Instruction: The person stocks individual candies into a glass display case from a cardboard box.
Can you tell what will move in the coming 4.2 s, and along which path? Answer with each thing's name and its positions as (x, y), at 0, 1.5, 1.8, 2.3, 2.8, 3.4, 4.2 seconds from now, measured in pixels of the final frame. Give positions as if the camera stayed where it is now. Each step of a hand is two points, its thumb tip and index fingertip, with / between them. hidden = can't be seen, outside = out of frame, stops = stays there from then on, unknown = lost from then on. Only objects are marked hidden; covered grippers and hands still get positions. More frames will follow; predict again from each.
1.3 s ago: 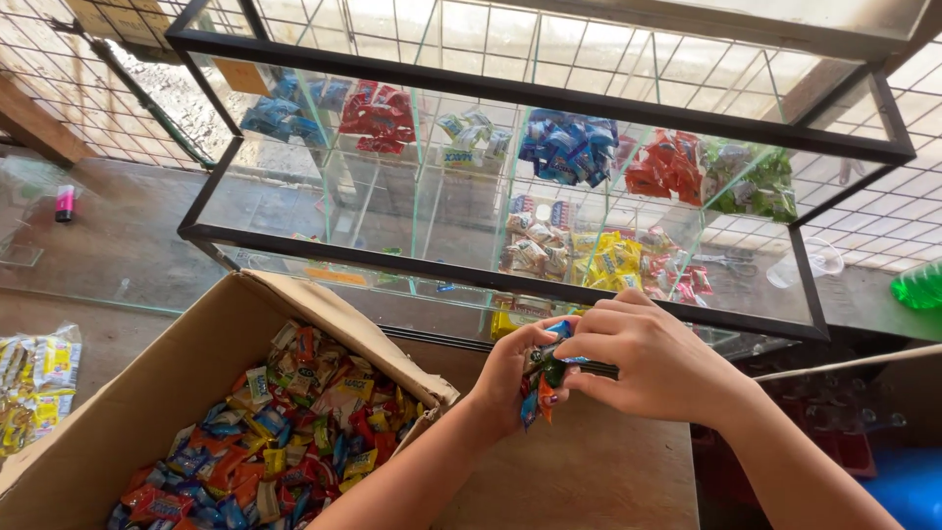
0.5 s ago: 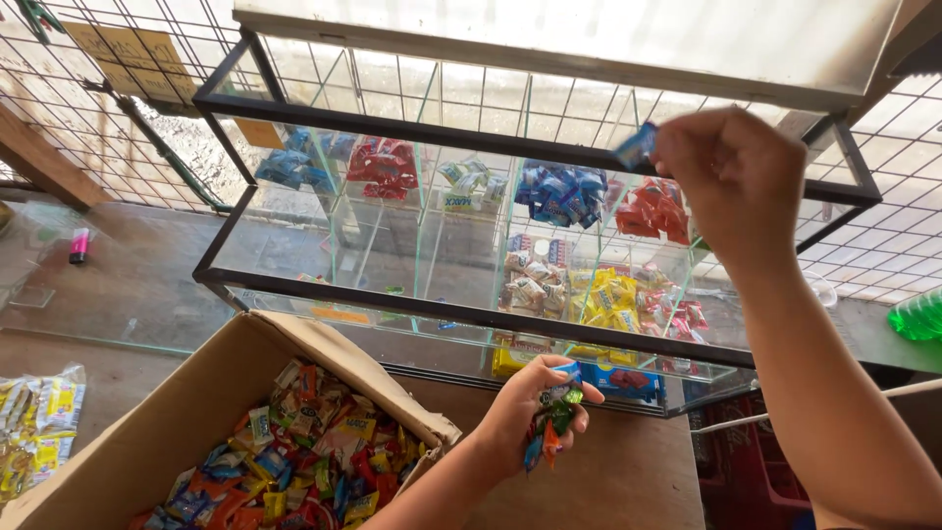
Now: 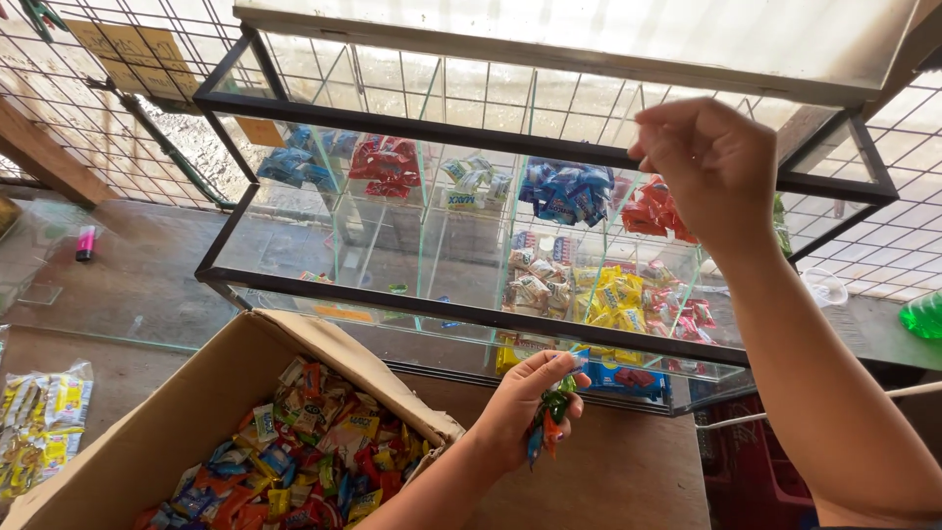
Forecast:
first handful of mixed candies: (551, 412) (553, 411) (551, 413) (562, 442) (560, 420) (571, 434) (581, 454)
light green and white candy: hidden (566, 382) (564, 385) (577, 414) (777, 259) hidden hidden
dark green candy: (555, 403) (560, 405) (561, 406) (572, 435) (559, 411) (572, 425) (595, 446)
orange candy: (552, 431) (553, 427) (553, 430) (560, 459) (562, 432) (574, 449) (584, 469)
blue wrapped candy: (534, 443) (536, 440) (534, 442) (541, 466) (542, 444) (556, 458) (566, 474)
left hand: (565, 355)/(572, 369) (545, 369)/(585, 352) (541, 371)/(579, 349) (557, 402)/(616, 380) (566, 375)/(596, 369) (589, 380)/(612, 389) (610, 401)/(638, 406)
right hand: (647, 131)/(642, 125) (672, 135)/(669, 107) (593, 378)/(579, 359) (612, 434)/(598, 422) (811, 278)/(814, 269) (842, 245)/(836, 238) (617, 435)/(618, 434)

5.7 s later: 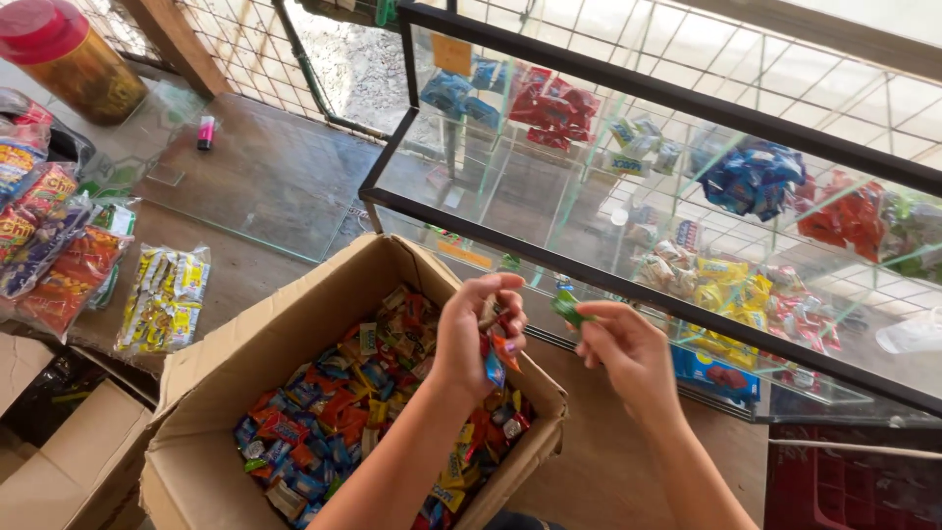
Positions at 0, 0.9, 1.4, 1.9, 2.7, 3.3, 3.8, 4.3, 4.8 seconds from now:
first handful of mixed candies: (495, 342) (510, 351) (591, 376) (626, 382) (632, 388) (634, 384) (624, 391) (628, 383) (631, 382)
dark green candy: (567, 308) (549, 220) stops
orange candy: (503, 350) (518, 350) (625, 396) (783, 342) (830, 274) hidden hidden hidden hidden
blue wrapped candy: (495, 370) (507, 375) (584, 383) (619, 388) (625, 395) (642, 386) (645, 393) (790, 236) hidden
beige and brown candy: (489, 314) (499, 322) (583, 354) (630, 359) (637, 371) (629, 370) (617, 376) (625, 367) (639, 364)
left hand: (494, 281)/(514, 281) (499, 291)/(517, 290) (593, 320)/(607, 328) (636, 335)/(651, 341) (651, 349)/(657, 356) (632, 344)/(652, 345) (633, 352)/(664, 340) (623, 358)/(642, 337) (639, 348)/(660, 339)
right hand: (587, 327)/(580, 309) (540, 367)/(546, 324) (586, 401)/(614, 347) (774, 357)/(785, 330) (812, 287)/(830, 268) outside (665, 411)/(652, 387) (819, 250)/(816, 243) (941, 142)/(926, 133)

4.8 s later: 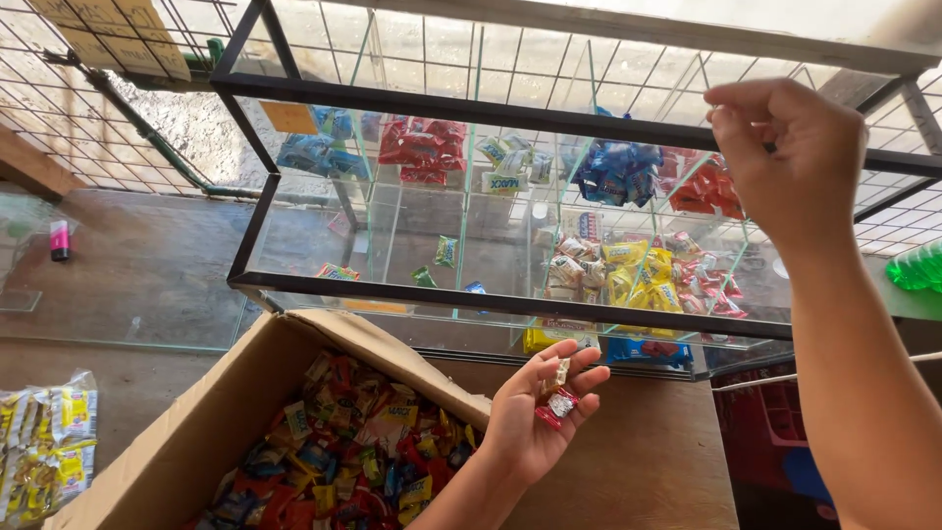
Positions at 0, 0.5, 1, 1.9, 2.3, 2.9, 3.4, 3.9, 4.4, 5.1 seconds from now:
first handful of mixed candies: (556, 395) (560, 417) hidden hidden hidden hidden hidden hidden hidden hidden
beige and brown candy: (558, 374) (565, 402) (583, 335) (589, 368) (589, 374) (584, 372) (582, 344) hidden hidden hidden
red and white candy: (555, 408) (556, 424) (556, 413) (559, 421) (559, 421) (557, 420) (551, 405) (601, 385) (749, 299) hidden
left hand: (553, 359)/(571, 343) (545, 349)/(588, 347) (549, 354)/(573, 352) (583, 371)/(590, 368) (583, 374)/(587, 362) (582, 373)/(583, 359) (541, 346)/(565, 338) (579, 358)/(610, 355) (529, 380)/(558, 360) (327, 475)/(312, 460)
right hand: (729, 114)/(716, 109) (597, 414)/(556, 396) (589, 345)/(586, 330) (601, 386)/(595, 365) (599, 392)/(599, 371) (605, 385)/(598, 372) (606, 343)/(596, 328) (606, 400)/(601, 380) (747, 320)/(765, 294) (668, 376)/(674, 360)

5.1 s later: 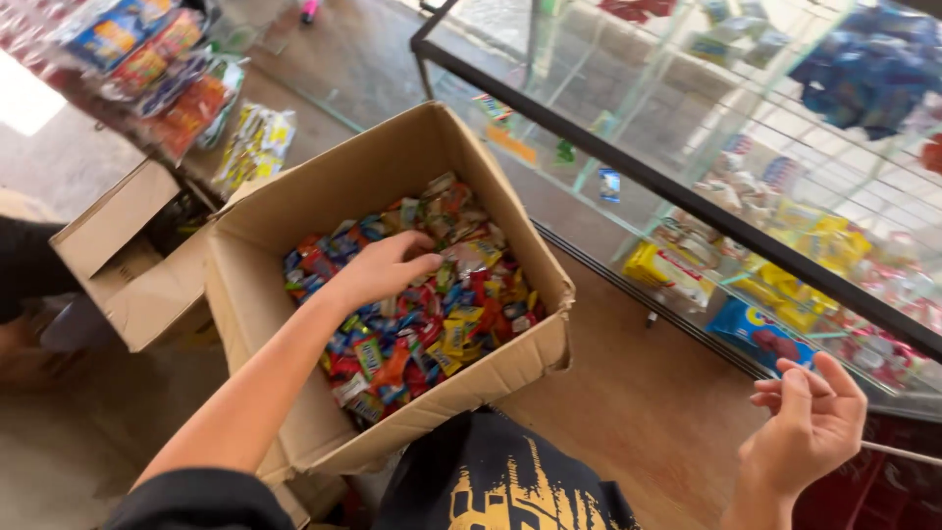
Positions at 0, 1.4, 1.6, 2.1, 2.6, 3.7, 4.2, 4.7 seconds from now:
second handful of mixed candies: hidden hidden hidden hidden hidden (476, 263) (479, 252) (520, 273)
yellow candy: hidden hidden hidden hidden hidden (489, 276) (499, 268) (559, 280)
blue wrapped candy: hidden hidden hidden hidden hidden (477, 253) (478, 249) (526, 259)
brown XO candy: hidden hidden hidden hidden hidden (468, 240) (465, 232) (509, 236)
left hand: (432, 255)/(427, 243) (453, 347)/(477, 270) (454, 351)/(476, 275) (455, 341)/(459, 309) (440, 366)/(468, 339) (479, 282)/(484, 276) (493, 277)/(499, 272) (548, 282)/(556, 280)
right hand: (795, 373)/(818, 363) (477, 290)/(480, 271) (472, 288)/(478, 270) (461, 288)/(469, 281) (457, 287)/(466, 279) (502, 276)/(502, 273) (505, 290)/(512, 259) (553, 300)/(570, 254)

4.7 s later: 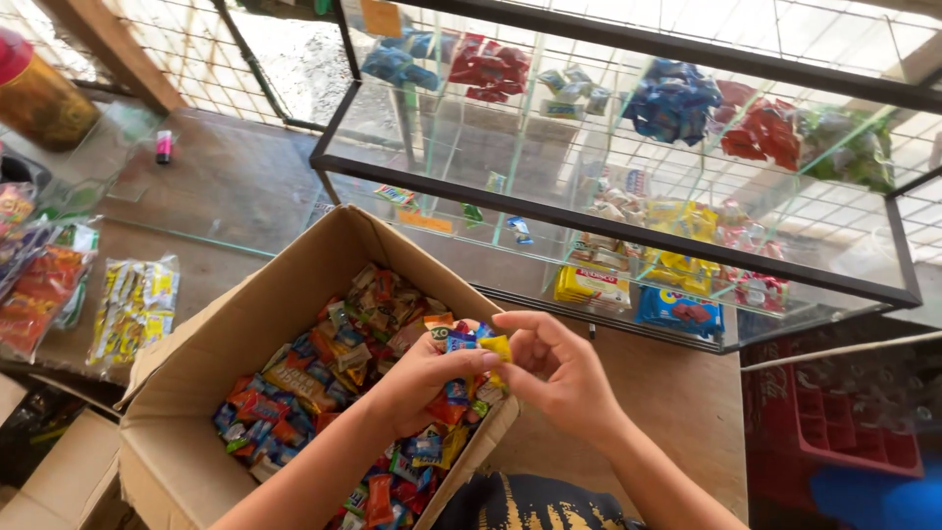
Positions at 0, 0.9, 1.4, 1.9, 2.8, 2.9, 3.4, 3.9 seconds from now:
second handful of mixed candies: (461, 358) (615, 335) (622, 338) (619, 336) (616, 335) (618, 337) (622, 348) (623, 340)
yellow candy: (496, 350) (734, 263) hidden hidden hidden hidden hidden hidden
blue wrapped candy: hidden (637, 315) (644, 320) (699, 240) hidden hidden hidden hidden
blue wrapped candy: (461, 343) (610, 318) (621, 321) (619, 316) (610, 319) (615, 320) (615, 316) (628, 246)
brown XO candy: (439, 328) (591, 300) (602, 305) (597, 301) (591, 302) (594, 306) (597, 307) (601, 309)
left hand: (488, 356)/(493, 350) (641, 327)/(640, 327) (652, 333)/(654, 329) (648, 327)/(648, 324) (637, 330)/(639, 329) (639, 329)/(646, 325) (638, 338)/(642, 336) (649, 342)/(647, 338)
right hand: (498, 370)/(497, 324) (736, 284)/(738, 276) (665, 323)/(655, 313) (733, 246)/(731, 242) (802, 16)/(802, 2) (811, 35)/(809, 20) (627, 317)/(623, 304) (651, 248)/(656, 246)

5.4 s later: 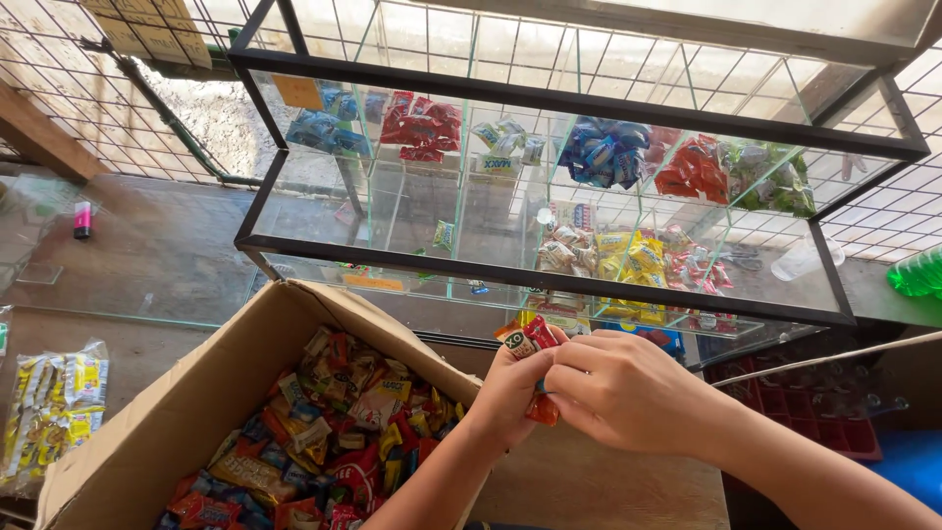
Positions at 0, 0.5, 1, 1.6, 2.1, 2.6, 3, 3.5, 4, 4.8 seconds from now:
second handful of mixed candies: (533, 364) (552, 369) (554, 372) (570, 407) (573, 397) (571, 394) (577, 414) (577, 408) (574, 399) (566, 387)
blue wrapped candy: (542, 386) (649, 173) hidden hidden hidden hidden hidden hidden hidden hidden
brown XO candy: (515, 340) (520, 343) (521, 344) (574, 334) (616, 326) (583, 260) hidden hidden hidden hidden
red and white candy: (540, 334) (543, 337) (547, 339) (562, 352) (576, 364) (572, 360) (582, 378) (637, 347) (752, 298) hidden
light green and white candy: hidden (582, 383) (583, 386) (594, 412) (596, 415) (592, 412) (595, 427) (595, 422) (599, 409) (590, 396)
left hand: (560, 345)/(563, 339) (570, 351)/(570, 347) (574, 354)/(572, 350) (593, 383)/(594, 374) (595, 387)/(594, 378) (593, 383)/(592, 376) (601, 394)/(607, 379) (603, 383)/(601, 390) (599, 380)/(598, 373) (587, 372)/(590, 360)
right hand: (556, 406)/(567, 392) (648, 187)/(650, 178) (694, 70)/(693, 52) (551, 366)/(551, 354) (638, 317)/(634, 314) (615, 286)/(614, 263) (586, 368)/(576, 358) (672, 340)/(663, 333) (757, 323)/(764, 320) (603, 391)/(598, 374)

